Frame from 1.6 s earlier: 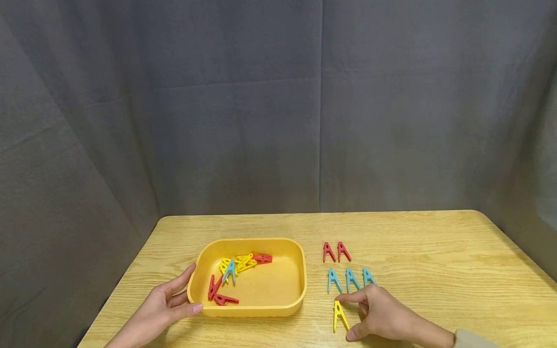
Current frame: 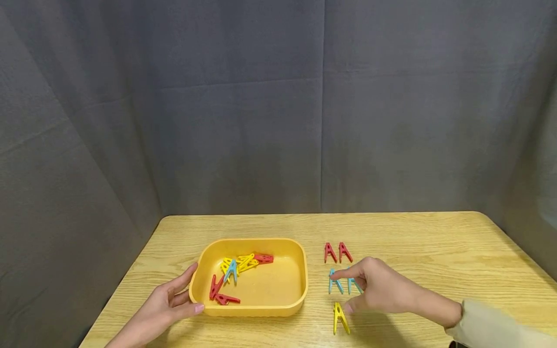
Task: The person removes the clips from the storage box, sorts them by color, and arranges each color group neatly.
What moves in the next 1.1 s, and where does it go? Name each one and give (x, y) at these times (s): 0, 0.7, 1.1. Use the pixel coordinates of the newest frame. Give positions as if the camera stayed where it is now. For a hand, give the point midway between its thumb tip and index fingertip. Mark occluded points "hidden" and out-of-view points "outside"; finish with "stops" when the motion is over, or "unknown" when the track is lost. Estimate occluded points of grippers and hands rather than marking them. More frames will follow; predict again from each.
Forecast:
right hand: (333, 287) (290, 272) (268, 266)

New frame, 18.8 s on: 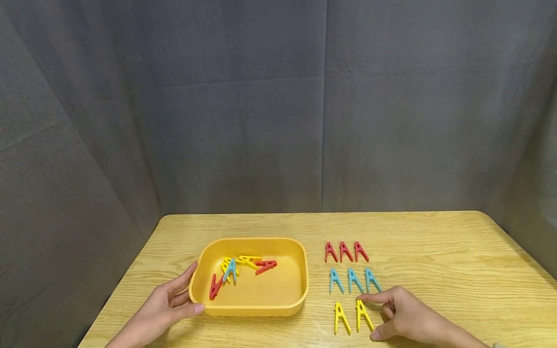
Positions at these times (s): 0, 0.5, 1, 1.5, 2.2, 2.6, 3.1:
right hand: (358, 305) (359, 306) (360, 307) (361, 307) (340, 275) (301, 261) (269, 261)

